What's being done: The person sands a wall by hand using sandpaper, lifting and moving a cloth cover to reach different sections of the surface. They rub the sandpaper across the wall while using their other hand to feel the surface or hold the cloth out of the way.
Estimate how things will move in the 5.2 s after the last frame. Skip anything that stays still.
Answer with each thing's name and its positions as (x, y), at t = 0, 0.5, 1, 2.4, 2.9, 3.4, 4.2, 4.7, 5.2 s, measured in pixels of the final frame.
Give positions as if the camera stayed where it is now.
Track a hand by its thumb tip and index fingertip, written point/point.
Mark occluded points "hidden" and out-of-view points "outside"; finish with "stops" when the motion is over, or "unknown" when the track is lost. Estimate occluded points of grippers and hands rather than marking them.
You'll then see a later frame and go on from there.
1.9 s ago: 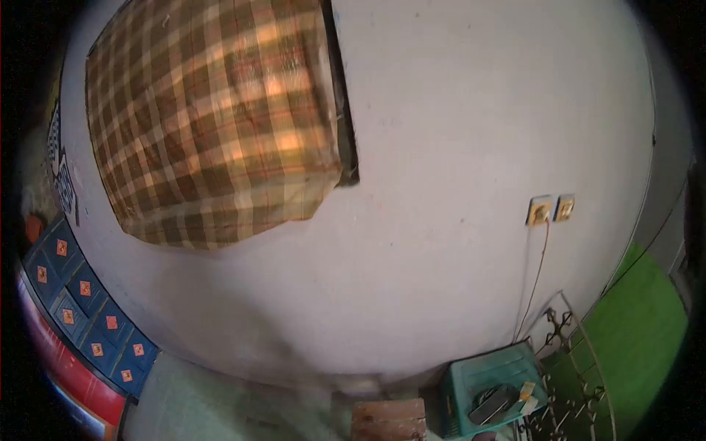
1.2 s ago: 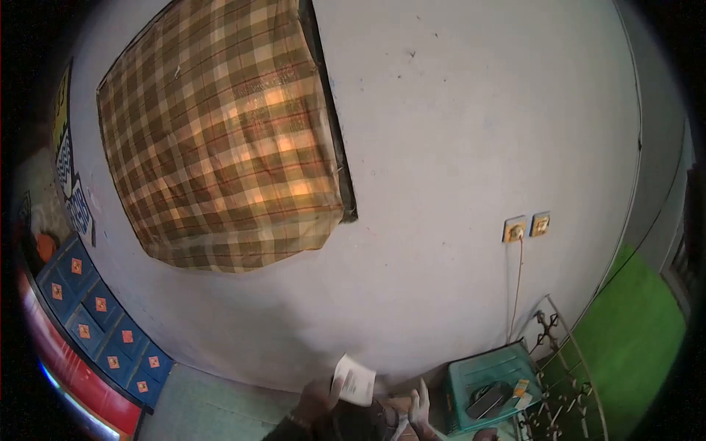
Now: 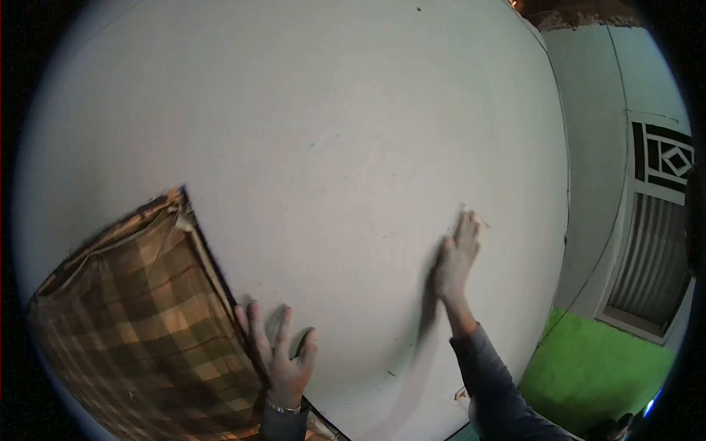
folded white sandpaper: (470, 223) (365, 200) (478, 46) (442, 33) (441, 26) outside outside outside outside
left hand: (314, 334)/(289, 308) (305, 333)/(289, 313) (304, 315)/(286, 287) (410, 22)/(418, 6) (390, 14)/outside outside (251, 12)/outside (261, 8)/outside outside
right hand: (445, 238)/(463, 212) (382, 226)/(361, 182) (445, 47)/(457, 30) (430, 52)/(426, 27) (425, 38)/(423, 15) outside outside outside outside

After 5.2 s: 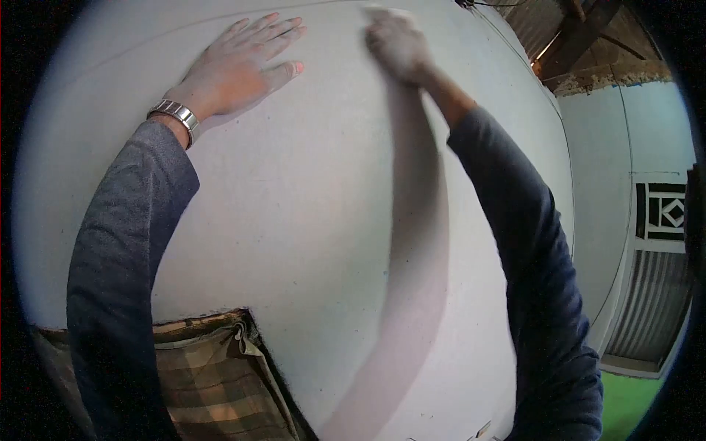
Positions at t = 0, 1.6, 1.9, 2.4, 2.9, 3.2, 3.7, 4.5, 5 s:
folded white sandpaper: (389, 19) (191, 41) (207, 44) (336, 51) (356, 129) (342, 179) (423, 149) (165, 187) (228, 21)
left hand: (290, 63)/(297, 22) (158, 116)/(158, 62) (155, 119)/(148, 66) (175, 171)/(167, 105) (254, 193)/(244, 112) (276, 191)/(272, 118) (316, 229)/(310, 152) (115, 181)/(103, 128) (92, 185)/(80, 134)
right hand: (375, 38)/(374, 25) (182, 74)/(190, 35) (207, 73)/(209, 38) (287, 90)/(293, 52) (357, 174)/(346, 132) (369, 187)/(360, 141) (380, 196)/(379, 155) (207, 169)/(178, 133) (171, 55)/(200, 20)

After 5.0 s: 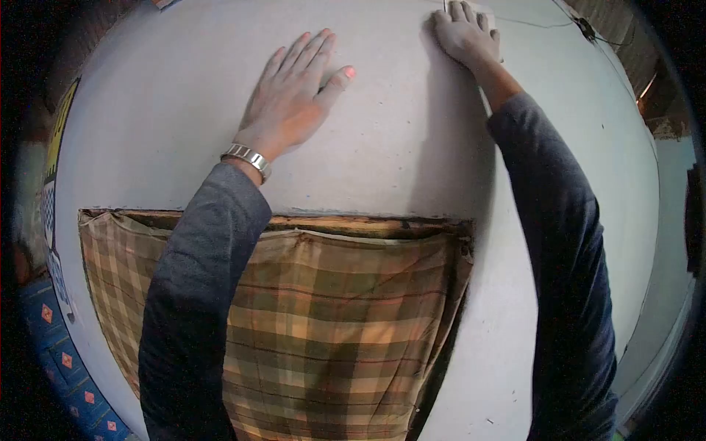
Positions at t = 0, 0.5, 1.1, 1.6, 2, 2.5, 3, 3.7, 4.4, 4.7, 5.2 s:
folded white sandpaper: (468, 13) (323, 24) (376, 96) (548, 131) (566, 181) (589, 154) (606, 122) (616, 147) (621, 201) (626, 208) (586, 239)
left hand: (345, 74)/(326, 33) (304, 75)/(282, 33) (325, 130)/(316, 70) (482, 171)/(488, 114) (550, 193)/(558, 145) (556, 186)/(571, 143) (547, 183)/(567, 149) (546, 180)/(571, 157) (579, 190)/(583, 153) (583, 196)/(588, 160) (576, 217)/(592, 194)
right hand: (422, 17)/(435, 1) (367, 14)/(379, 3) (393, 120)/(382, 81) (536, 158)/(536, 128) (563, 209)/(559, 175) (579, 169)/(580, 141) (590, 111)/(590, 98) (597, 143)/(597, 126) (603, 213)/(609, 190) (606, 212)/(612, 192) (581, 258)/(589, 229)

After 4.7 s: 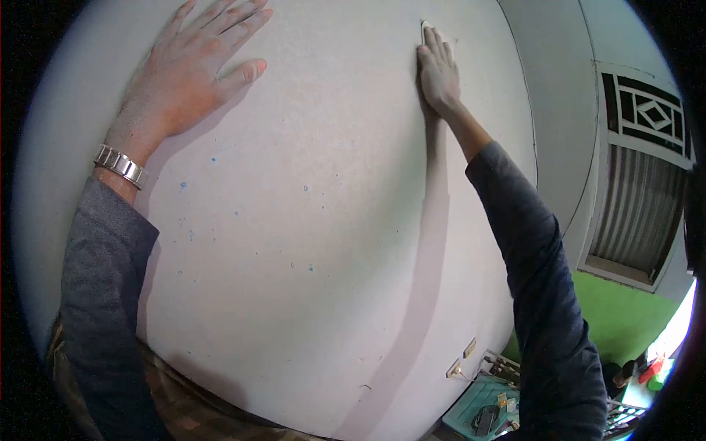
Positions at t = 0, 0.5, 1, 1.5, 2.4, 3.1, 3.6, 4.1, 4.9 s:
folded white sandpaper: (436, 41) (353, 121) (459, 106) (427, 143) (422, 207) (460, 222) (436, 270) (467, 258) (461, 276)
left hand: (261, 67)/(259, 6) (291, 104)/(310, 48) (331, 157)/(360, 102) (331, 157)/(363, 107) (343, 279)/(371, 230) (365, 280)/(401, 231) (376, 279)/(412, 236) (367, 277)/(409, 238) (394, 291)/(430, 260)
right hand: (393, 61)/(396, 28) (359, 154)/(350, 103) (421, 127)/(429, 97) (410, 188)/(406, 153) (413, 237)/(414, 200) (432, 256)/(432, 227) (417, 278)/(431, 247) (436, 284)/(451, 258) (443, 287)/(456, 267)

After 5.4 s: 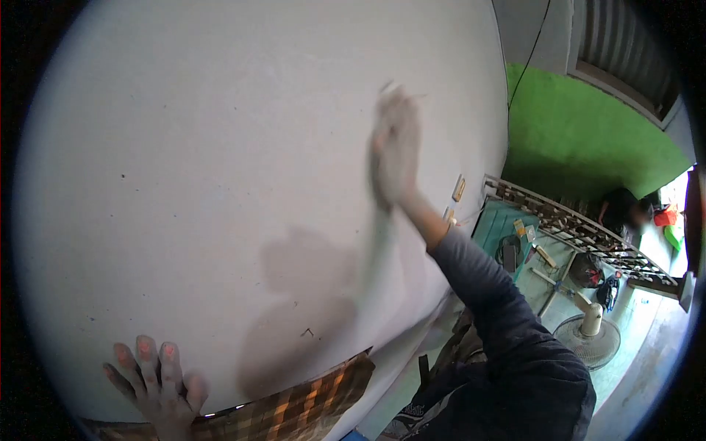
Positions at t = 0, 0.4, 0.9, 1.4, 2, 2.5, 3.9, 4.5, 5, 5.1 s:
folded white sandpaper: (397, 107) (424, 122) (362, 181) (420, 120) (449, 151) (298, 6) hidden hidden hidden hidden
left hand: (186, 369)/(164, 334) (175, 312)/(155, 248) (273, 152)/(316, 79) (320, 161)/(331, 88) (249, 161)/(294, 84) (170, 27)/outside unknown
right hand: (366, 146)/(375, 107) (387, 141)/(407, 107) (355, 198)/(363, 153) (381, 149)/(394, 119) (430, 148)/(445, 130) (297, 28)/outside unknown

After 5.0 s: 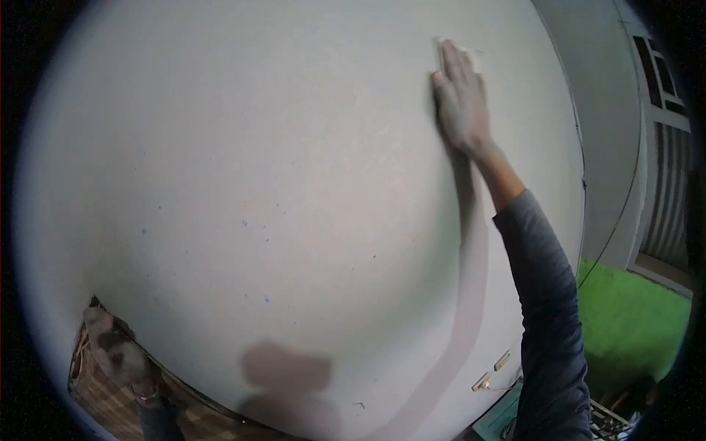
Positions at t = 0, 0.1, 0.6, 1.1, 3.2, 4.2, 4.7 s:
folded white sandpaper: (460, 63) (418, 71) (446, 20) (377, 66) outside (205, 67) (148, 171)
left hand: (91, 342)/(102, 319) (114, 341)/(120, 319) (126, 290)/(126, 294) (178, 251)/(135, 182) (134, 89)/(145, 44) (70, 237)/(60, 189) (101, 250)/(81, 200)
right hand: (434, 81)/(440, 46) (413, 95)/(413, 51) (422, 29)/(421, 4) (373, 95)/(357, 54) outside (99, 75)/(110, 50) (151, 145)/(135, 104)

